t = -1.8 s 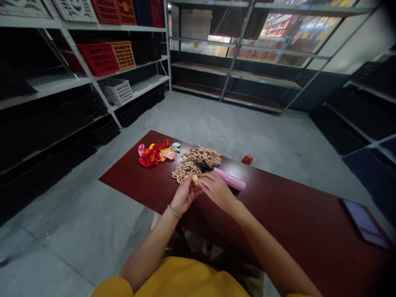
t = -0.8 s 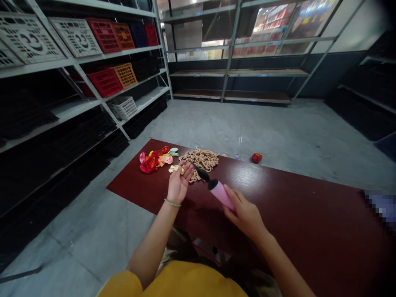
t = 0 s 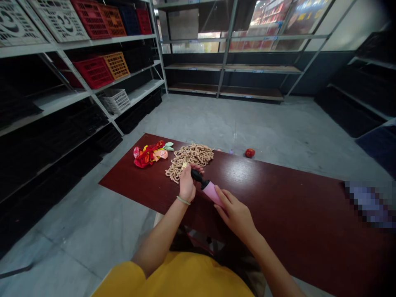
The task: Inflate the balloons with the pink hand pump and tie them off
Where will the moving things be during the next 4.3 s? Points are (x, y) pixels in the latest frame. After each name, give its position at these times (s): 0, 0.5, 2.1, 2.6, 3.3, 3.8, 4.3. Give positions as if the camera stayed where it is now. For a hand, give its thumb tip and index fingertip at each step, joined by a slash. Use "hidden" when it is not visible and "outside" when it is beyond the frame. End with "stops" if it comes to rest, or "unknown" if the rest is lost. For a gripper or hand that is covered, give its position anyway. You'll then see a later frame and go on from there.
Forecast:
pale yellow balloon: (184, 166) (157, 147) (160, 150) (166, 145) (163, 143) (176, 151) (161, 146)
pink hand pump: (209, 190) (210, 196) (219, 203) (212, 196) (215, 195) (208, 187) (220, 197)
left hand: (190, 164)/(194, 166) (171, 151)/(175, 157) (175, 153)/(177, 158) (180, 155)/(182, 160) (178, 151)/(180, 155) (191, 160)/(194, 165) (180, 151)/(183, 156)
right hand: (218, 204)/(216, 186) (218, 209)/(219, 193) (225, 216)/(226, 200) (219, 211)/(221, 195) (220, 209)/(223, 193) (212, 200)/(217, 188) (225, 208)/(228, 196)

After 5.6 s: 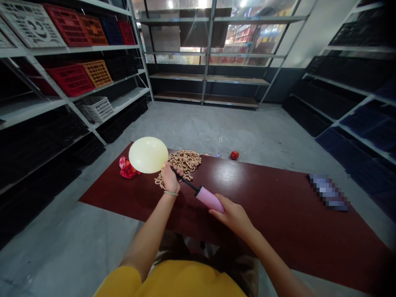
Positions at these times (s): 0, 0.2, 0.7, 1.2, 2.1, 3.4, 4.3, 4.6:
pale yellow balloon: (148, 155) (150, 154) (152, 153) (160, 157) (155, 153) (223, 163) (236, 173) (245, 179)
pink hand pump: (207, 197) (212, 199) (208, 196) (201, 190) (205, 173) (203, 176) stops
left hand: (168, 162)/(172, 166) (171, 161)/(174, 166) (172, 162)/(175, 167) (180, 165)/(184, 171) (170, 167)/(174, 169) (215, 187)/(210, 194) (208, 181)/(203, 190) (209, 177)/(207, 186)
right hand: (212, 210)/(213, 196) (217, 209)/(218, 197) (214, 210)/(214, 196) (207, 201)/(210, 189) (212, 183)/(212, 171) (213, 183)/(199, 174) (215, 181)/(210, 182) (219, 179)/(215, 181)

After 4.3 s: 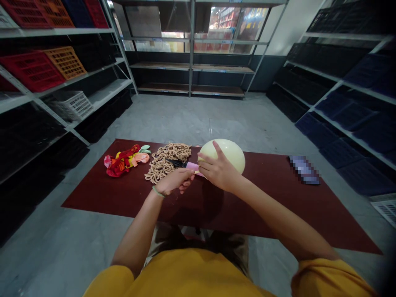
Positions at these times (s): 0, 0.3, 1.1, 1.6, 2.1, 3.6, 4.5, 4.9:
pale yellow balloon: (223, 160) (231, 165) (199, 209) (184, 187) (176, 184) (201, 176) (197, 151) (201, 150)
tan elastic band: hidden hidden hidden hidden hidden (178, 180) (187, 164) (190, 162)
left hand: (197, 171)/(192, 180) (197, 166)/(196, 175) (181, 176)/(184, 177) (159, 173)/(162, 175) (152, 172)/(156, 174) (180, 158)/(179, 160) (180, 154)/(182, 154) (180, 154)/(181, 154)
right hand: (203, 170)/(199, 172) (207, 168)/(203, 170) (181, 182)/(183, 189) (167, 159)/(171, 164) (168, 152)/(169, 148) (194, 163)/(190, 167) (185, 184)/(189, 175) (194, 174)/(194, 176)

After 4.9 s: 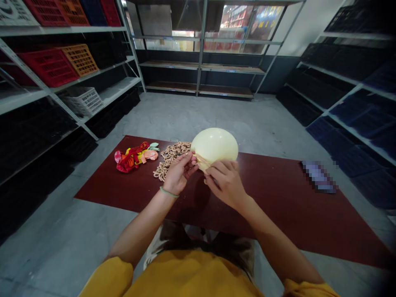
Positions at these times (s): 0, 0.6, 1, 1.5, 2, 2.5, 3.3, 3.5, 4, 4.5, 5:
pale yellow balloon: (215, 149) (204, 164) (201, 182) (198, 182) (196, 188) (205, 179) (221, 199) (213, 198) (212, 190) (212, 190) (215, 191)
tan elastic band: (203, 162) (220, 162) (211, 166) (204, 166) (203, 170) (203, 171) (203, 174) (200, 177) (200, 172) (198, 174) (200, 175)
left hand: (193, 153)/(194, 153) (205, 178)/(213, 174) (199, 171)/(205, 167) (193, 165)/(195, 163) (194, 168)/(196, 167) (195, 172)/(198, 169) (201, 177)/(199, 182) (204, 181)/(203, 186) (204, 177)/(202, 181) stops
right hand: (207, 174)/(206, 176) (226, 153)/(230, 161) (219, 163)/(223, 169) (214, 166)/(217, 173) (211, 166)/(215, 173) (212, 165)/(210, 170) (208, 164)/(204, 167) (200, 169)/(196, 171) (200, 162)/(199, 165) (196, 168)/(196, 169) (205, 174)/(198, 174)

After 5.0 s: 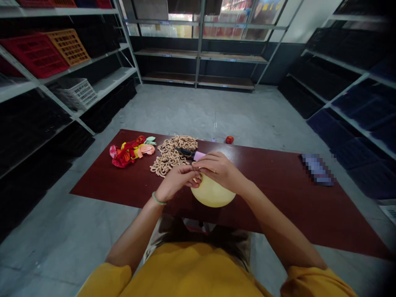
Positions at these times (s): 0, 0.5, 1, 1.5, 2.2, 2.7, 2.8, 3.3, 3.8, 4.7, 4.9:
pale yellow balloon: (213, 186) (210, 186) (210, 187) (210, 188) (211, 186) (209, 172) (208, 170) (204, 174) (203, 178) (213, 199) (214, 199)
tan elastic band: (198, 170) (198, 173) (200, 169) (198, 167) (198, 168) (209, 170) (213, 170) (207, 173) (201, 172) (194, 178) (195, 176)
left hand: (201, 173)/(201, 177) (197, 168)/(196, 171) (198, 173)/(196, 175) (200, 171)/(197, 174) (201, 175)/(198, 178) (194, 167)/(191, 171) (194, 170)/(192, 172) (201, 179)/(200, 184) (205, 183)/(201, 188) (199, 177)/(199, 183) (201, 183)/(201, 187)
right hand: (202, 169)/(196, 169) (203, 171)/(203, 176) (204, 166)/(202, 168) (204, 165)/(200, 167) (194, 169)/(195, 168) (217, 166)/(216, 164) (221, 164)/(220, 162) (208, 168)/(205, 167) (198, 168)/(193, 169) (204, 176)/(191, 174) (201, 178)/(190, 180)

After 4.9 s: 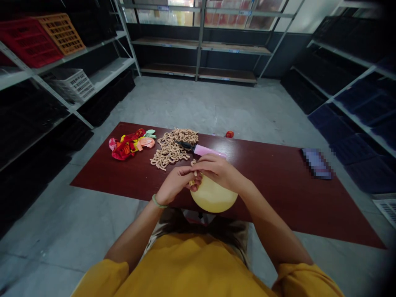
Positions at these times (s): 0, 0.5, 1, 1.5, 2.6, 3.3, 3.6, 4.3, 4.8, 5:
pale yellow balloon: (213, 190) (213, 190) (213, 189) (214, 187) (208, 171) (206, 170) (206, 170) (212, 170) (208, 172) (206, 172)
tan elastic band: (194, 167) (195, 168) (196, 169) (197, 164) (200, 168) (199, 170) (199, 171) (201, 171) (203, 166) (204, 165)
left hand: (201, 174)/(201, 178) (198, 170)/(198, 174) (198, 171)/(199, 175) (200, 167)/(199, 171) (202, 167)/(199, 171) (199, 168)/(198, 170) (200, 170)/(199, 171) (201, 169)/(199, 171) (201, 166)/(198, 167) (203, 163)/(199, 165)
right hand: (201, 170)/(190, 171) (201, 176)/(199, 176) (203, 169)/(199, 169) (204, 165)/(201, 163) (204, 173)/(205, 171) (202, 172)/(201, 171) (202, 172)/(200, 160) (204, 172)/(204, 174) (212, 162)/(209, 161) (208, 164)/(205, 165)

